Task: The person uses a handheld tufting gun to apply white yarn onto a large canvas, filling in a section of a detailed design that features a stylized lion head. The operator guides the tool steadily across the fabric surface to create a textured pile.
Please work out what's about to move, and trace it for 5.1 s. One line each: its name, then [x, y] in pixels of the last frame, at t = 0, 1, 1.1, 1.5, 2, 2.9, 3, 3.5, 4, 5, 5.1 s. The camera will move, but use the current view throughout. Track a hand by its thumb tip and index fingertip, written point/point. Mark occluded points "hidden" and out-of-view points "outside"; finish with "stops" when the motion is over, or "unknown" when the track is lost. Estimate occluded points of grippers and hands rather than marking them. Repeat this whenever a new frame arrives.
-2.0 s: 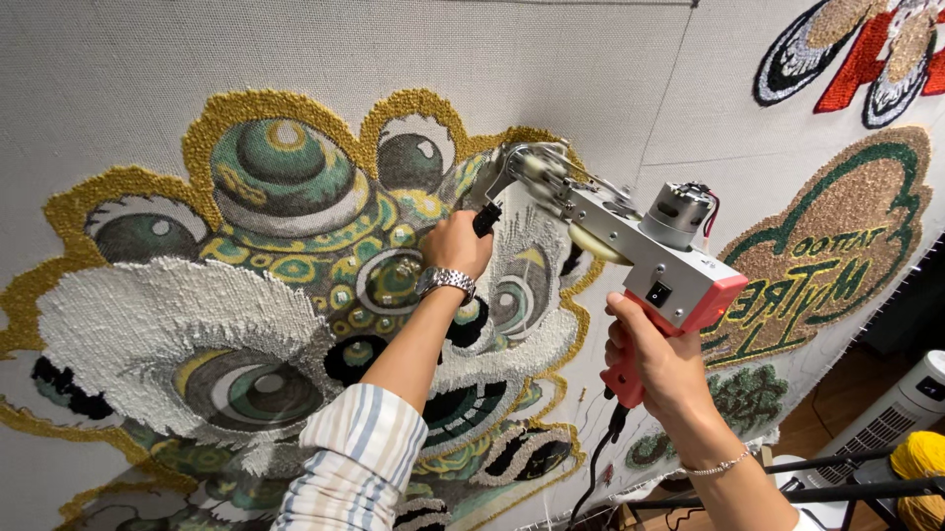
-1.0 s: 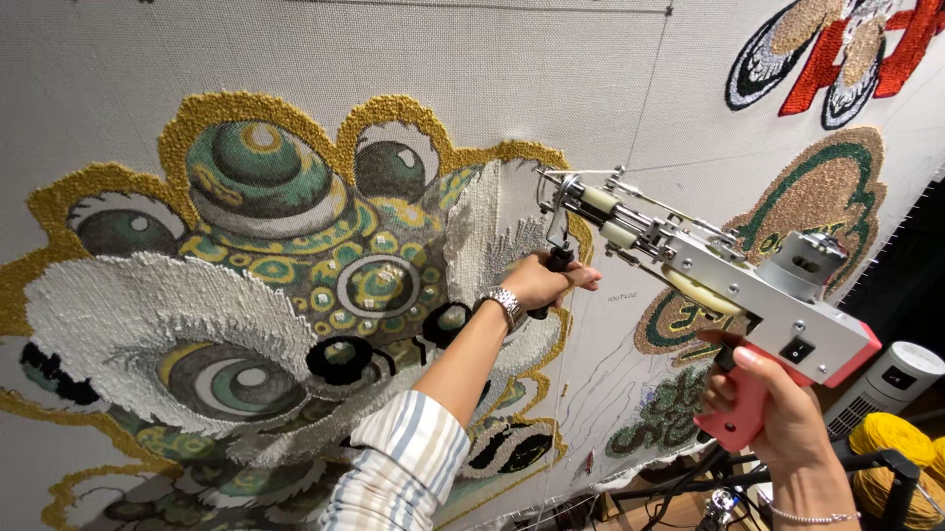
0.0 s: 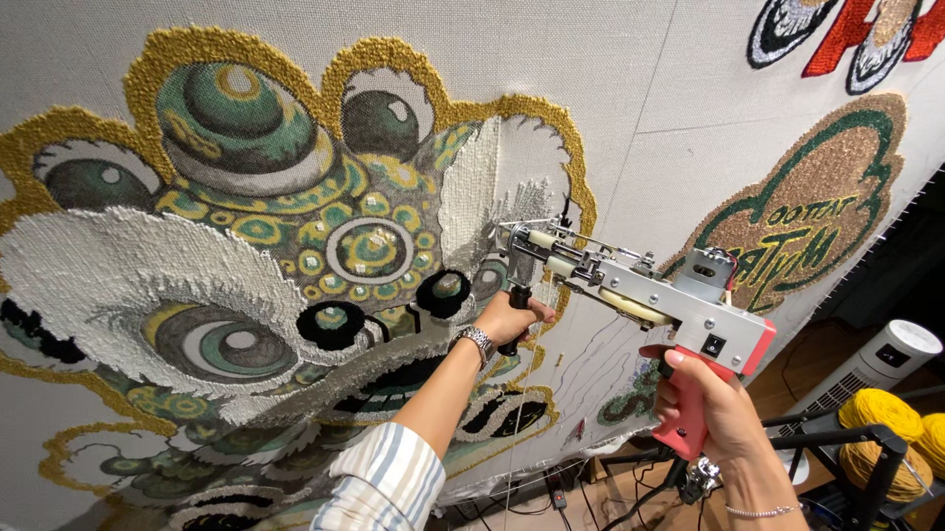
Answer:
silver and pink tufting gun: [660, 305] [595, 294] [578, 295] [573, 295] [579, 287] [573, 273] [574, 270] [580, 258] [585, 240] [597, 216] [598, 216]
left hand: [549, 313]/[548, 317] [506, 282]/[493, 288] [493, 277]/[473, 282] [472, 256]/[452, 265] [474, 248]/[453, 261] [475, 235]/[461, 247] [475, 232]/[460, 241] [476, 221]/[463, 235] [475, 204]/[462, 218] [478, 171]/[465, 191] [478, 167]/[465, 191]
right hand: [672, 357]/[648, 357] [580, 342]/[588, 350] [564, 343]/[572, 352] [553, 341]/[558, 352] [558, 334]/[562, 344] [563, 330]/[565, 331] [562, 327]/[565, 328] [567, 316]/[571, 322] [568, 300]/[571, 305] [572, 275]/[575, 287] [575, 276]/[578, 282]

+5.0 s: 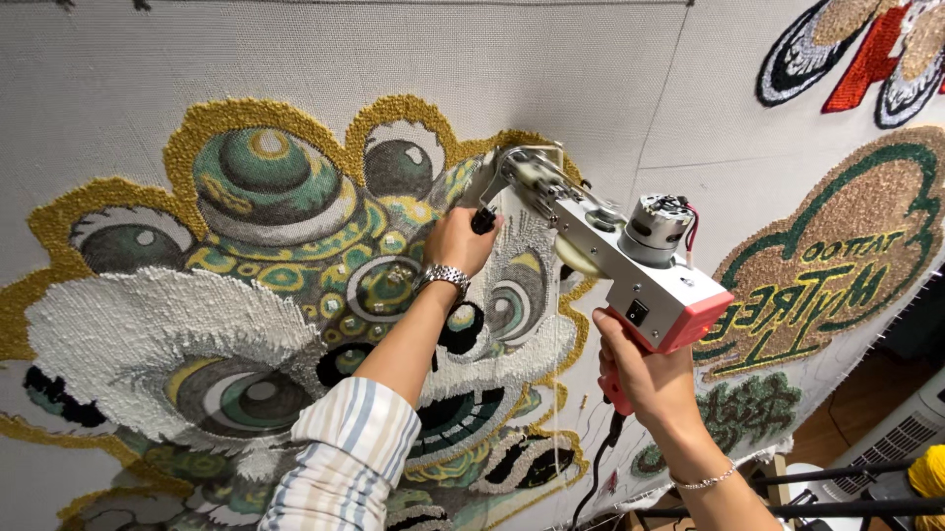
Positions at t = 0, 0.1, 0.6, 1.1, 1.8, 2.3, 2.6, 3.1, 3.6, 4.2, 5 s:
silver and pink tufting gun: [619, 260] [619, 259] [719, 295] [762, 342] [694, 349] [690, 350] [684, 352] [661, 340] [647, 343] [642, 344] [605, 340]
left hand: [502, 219]/[489, 238] [501, 216]/[489, 238] [602, 267]/[602, 267] [615, 329]/[625, 327] [570, 352]/[569, 360] [570, 349]/[570, 355] [575, 348]/[563, 354] [559, 329]/[551, 340] [552, 329]/[546, 337] [540, 338]/[536, 347] [518, 316]/[491, 313]
right hand: [599, 316]/[603, 329] [602, 318]/[605, 324] [721, 362]/[705, 346] [782, 406]/[761, 406] [712, 406]/[684, 405] [704, 408]/[679, 406] [696, 406]/[672, 405] [662, 395]/[640, 394] [643, 398]/[626, 397] [634, 398]/[616, 398] [589, 394]/[596, 396]

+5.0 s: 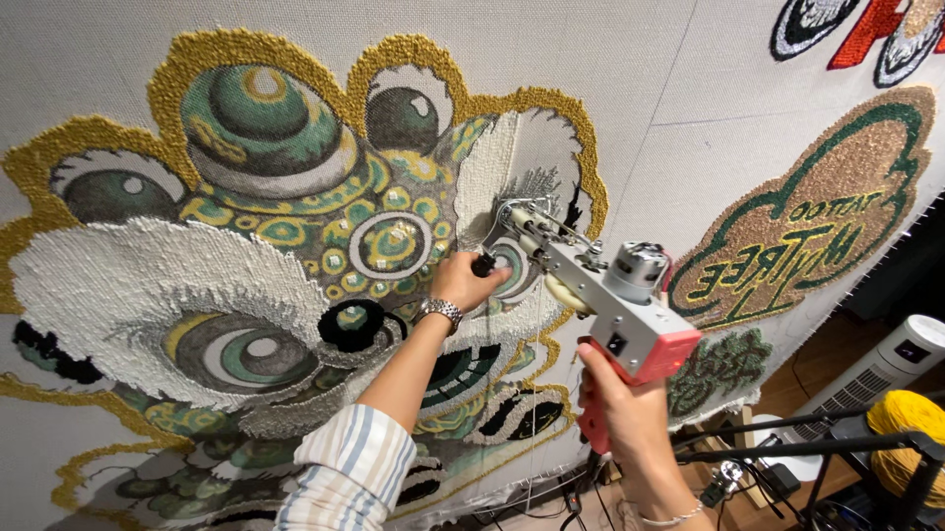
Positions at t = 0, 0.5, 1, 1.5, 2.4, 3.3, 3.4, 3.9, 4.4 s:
silver and pink tufting gun: [601, 298] [591, 296] [595, 290] [602, 285] [601, 270] [620, 247] [621, 246] [624, 233] [632, 214]
left hand: [511, 273]/[483, 269] [474, 255]/[465, 243] [478, 252]/[469, 238] [486, 243]/[475, 234] [483, 235]/[476, 235] [486, 212]/[478, 215] [483, 209]/[479, 218] [485, 197]/[477, 202] [480, 176]/[476, 185]
right hand: [584, 352]/[591, 354] [570, 344]/[572, 352] [575, 339]/[577, 348] [586, 341]/[587, 346] [589, 327]/[591, 331] [602, 309]/[606, 314] [604, 307]/[607, 312] [605, 298]/[609, 301] [609, 282]/[614, 283]

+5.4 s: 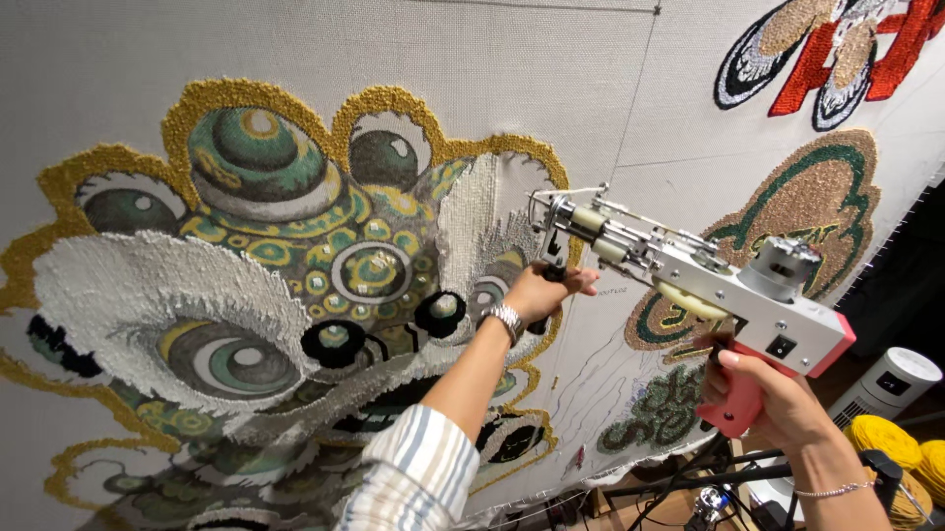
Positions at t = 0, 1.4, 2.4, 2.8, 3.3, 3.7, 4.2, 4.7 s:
silver and pink tufting gun: [721, 298] [700, 441] [732, 463] [730, 461] [731, 456] [734, 427] [704, 363] [641, 333]
left hand: [590, 277]/[591, 284] [589, 441]/[585, 439] [605, 456]/[588, 455] [608, 456]/[598, 455] [607, 457]/[594, 462] [595, 418]/[588, 408] [572, 352]/[552, 375] [521, 329]/[511, 346]
right hand: [727, 358]/[705, 348] [719, 482]/[716, 489] [752, 507]/[752, 508] [754, 506]/[762, 503] [754, 502]/[755, 508] [769, 492]/[731, 498] [717, 429]/[722, 427] [640, 387]/[639, 391]

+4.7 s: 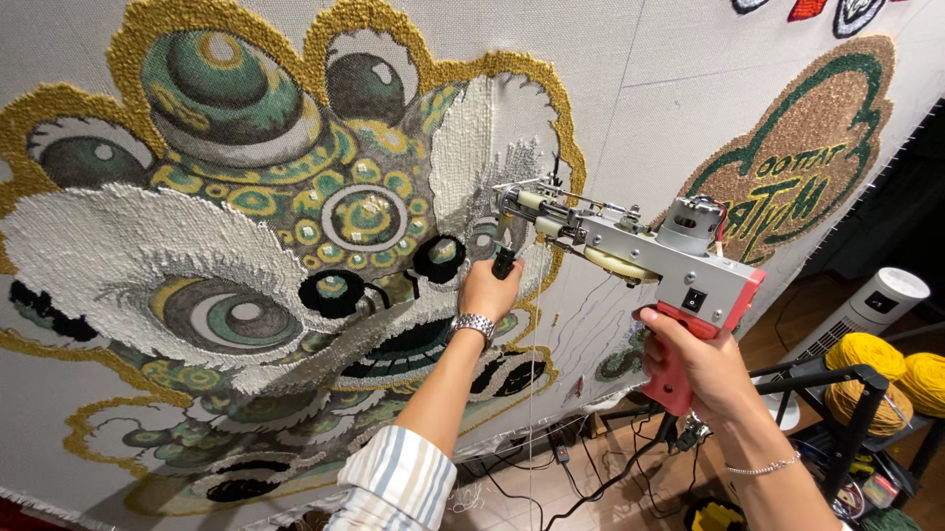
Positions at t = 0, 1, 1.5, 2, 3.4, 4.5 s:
silver and pink tufting gun: [650, 261] [607, 249] [565, 251] [562, 250] [571, 243] [585, 246]
left hand: [523, 262]/[514, 280] [493, 247]/[481, 270] [445, 225]/[437, 219] [438, 220]/[435, 217] [448, 216]/[438, 205] [475, 228]/[457, 219]
right hand: [648, 315]/[647, 319] [595, 298]/[601, 300] [536, 295]/[545, 302] [534, 294]/[540, 302] [543, 289]/[540, 292] [564, 298]/[564, 296]

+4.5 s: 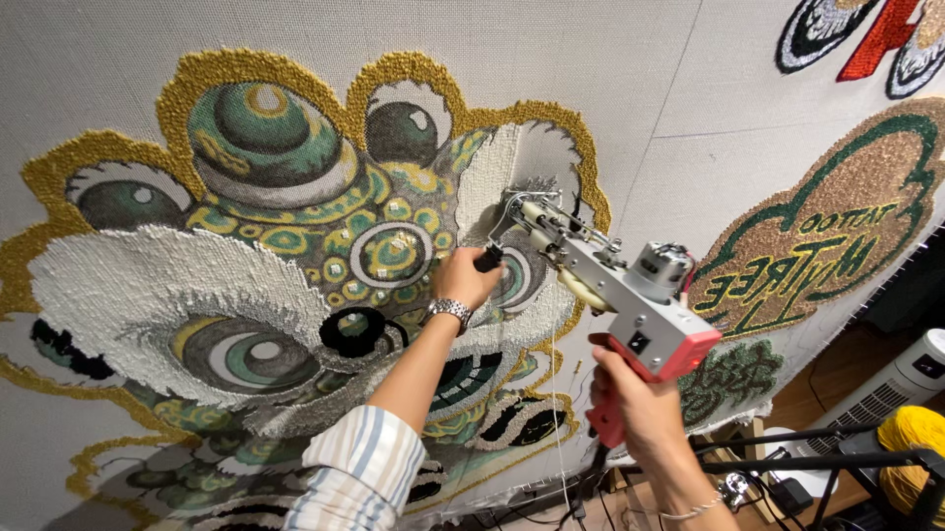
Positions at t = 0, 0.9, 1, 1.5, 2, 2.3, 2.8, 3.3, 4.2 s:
silver and pink tufting gun: [619, 296] [715, 313] [713, 313] [691, 309] [693, 313] [693, 314] [684, 307] [664, 300] [620, 295]
left hand: [505, 272]/[487, 261] [596, 301]/[595, 301] [593, 300]/[594, 301] [577, 307]/[577, 313] [579, 307]/[578, 311] [575, 304]/[579, 307] [567, 305]/[572, 307] [557, 294]/[560, 298] [523, 278]/[508, 289]
right hand: [600, 351]/[599, 348] [722, 383]/[708, 358] [718, 380]/[706, 363] [695, 376]/[686, 368] [694, 375]/[683, 370] [695, 379]/[694, 376] [687, 369]/[689, 369] [658, 357]/[657, 362] [602, 353]/[600, 342]

